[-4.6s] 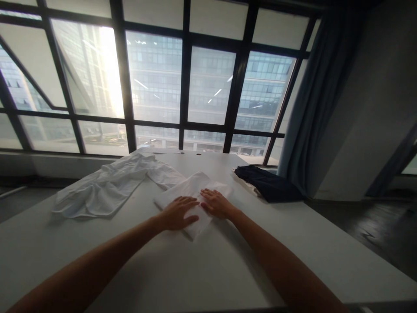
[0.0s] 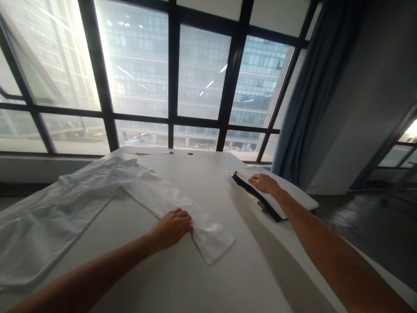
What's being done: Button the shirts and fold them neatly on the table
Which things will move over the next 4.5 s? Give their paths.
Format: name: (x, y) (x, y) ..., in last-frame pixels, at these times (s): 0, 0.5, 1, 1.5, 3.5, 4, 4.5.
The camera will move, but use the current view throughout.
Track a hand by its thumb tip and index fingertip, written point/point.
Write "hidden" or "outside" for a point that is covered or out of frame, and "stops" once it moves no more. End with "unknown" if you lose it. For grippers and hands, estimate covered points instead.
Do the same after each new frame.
white long-sleeved button shirt: (62, 213) (38, 223) (47, 247) (131, 242) (180, 230) stops
left hand: (193, 227)/(192, 229) (189, 206)/(192, 206) unknown
right hand: (248, 181)/(250, 181) (208, 217)/(210, 219) (253, 185)/(253, 188) (273, 172)/(270, 170) (183, 188)/(185, 188) (181, 184)/(181, 186) (180, 186)/(180, 188)

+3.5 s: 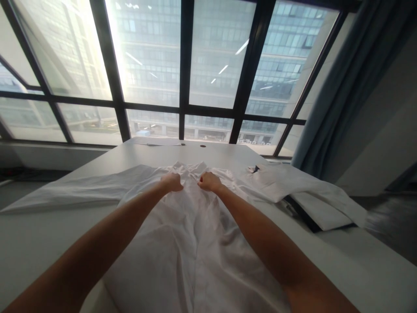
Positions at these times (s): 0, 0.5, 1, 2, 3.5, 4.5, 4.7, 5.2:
right hand: (198, 185)/(200, 185) (195, 180)/(197, 183) (195, 182)/(195, 184) (196, 184)/(193, 185) (193, 187)/(194, 191) (201, 175)/(200, 178) (201, 176)/(200, 178) (198, 175)/(199, 181)

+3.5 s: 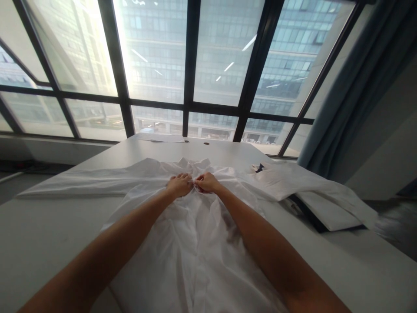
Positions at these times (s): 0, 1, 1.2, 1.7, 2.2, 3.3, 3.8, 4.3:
left hand: (191, 182)/(193, 179) (192, 173)/(192, 170) (193, 171)/(192, 171) (198, 173)/(195, 175) stops
right hand: (195, 182)/(197, 187) (204, 171)/(202, 174) (204, 172)/(202, 174) (200, 171)/(201, 177) (200, 176)/(200, 177) stops

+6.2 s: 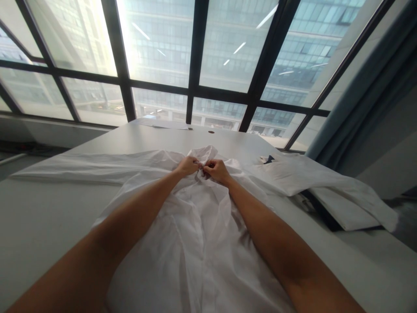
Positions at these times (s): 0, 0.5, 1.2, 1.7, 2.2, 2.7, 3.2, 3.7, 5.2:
white long-sleeved button shirt: (200, 220) (200, 220) (200, 220) (200, 219) (199, 219) (200, 219) (200, 220) (199, 213) (197, 206)
left hand: (200, 165)/(199, 168) (202, 165)/(198, 169) (203, 165)/(200, 168) (204, 163)/(197, 169) (202, 164)/(201, 165) (202, 163)/(203, 163) (202, 164)/(202, 164) (197, 159)/(204, 161) unknown
right hand: (201, 167)/(204, 169) (203, 167)/(204, 168) (204, 168)/(205, 167) (202, 166)/(204, 168) (202, 165)/(205, 168) (205, 166)/(209, 169) (204, 166)/(208, 168) (212, 156)/(211, 149) (213, 169)/(220, 163)

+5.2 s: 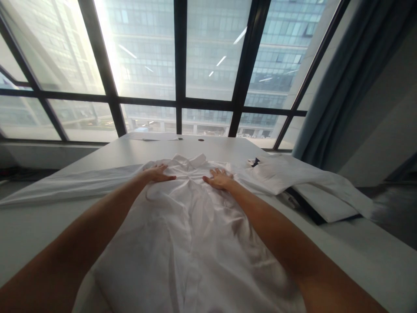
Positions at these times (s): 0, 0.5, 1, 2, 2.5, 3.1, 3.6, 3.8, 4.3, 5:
white long-sleeved button shirt: (191, 216) (193, 216) (194, 214) (195, 238) (195, 236) (192, 286) (197, 270) (197, 291) (195, 301) (196, 247)
right hand: (203, 177)/(210, 170) (207, 174)/(215, 168) (208, 173)/(214, 171) (204, 306)/(199, 247) outside/(202, 255) (226, 282)/(243, 278) outside outside outside (255, 251)/(254, 220)

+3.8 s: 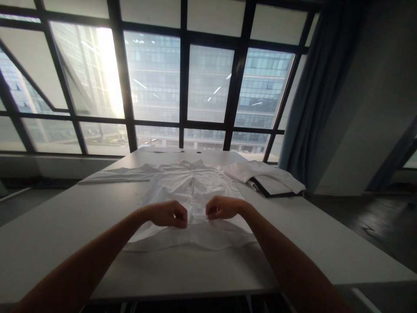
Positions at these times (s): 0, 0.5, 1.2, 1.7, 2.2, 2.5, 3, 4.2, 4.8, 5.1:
white long-sleeved button shirt: (194, 198) (193, 201) (194, 205) (194, 211) (195, 209) stops
left hand: (187, 229)/(182, 229) (190, 227)/(190, 226) (167, 206)/(168, 196) (189, 185)/(188, 190) (198, 189)/(191, 190) (194, 185)/(189, 190) (195, 185)/(191, 189) (193, 185)/(191, 187) (193, 203)/(191, 205) (197, 204)/(192, 207)
right hand: (210, 220)/(209, 220) (212, 228)/(212, 226) (226, 205)/(230, 195) (189, 191)/(196, 189) (196, 187)/(196, 190) (196, 187)/(195, 188) (195, 186)/(195, 188) (194, 186)/(197, 190) (197, 204)/(201, 210) (199, 203)/(198, 205)

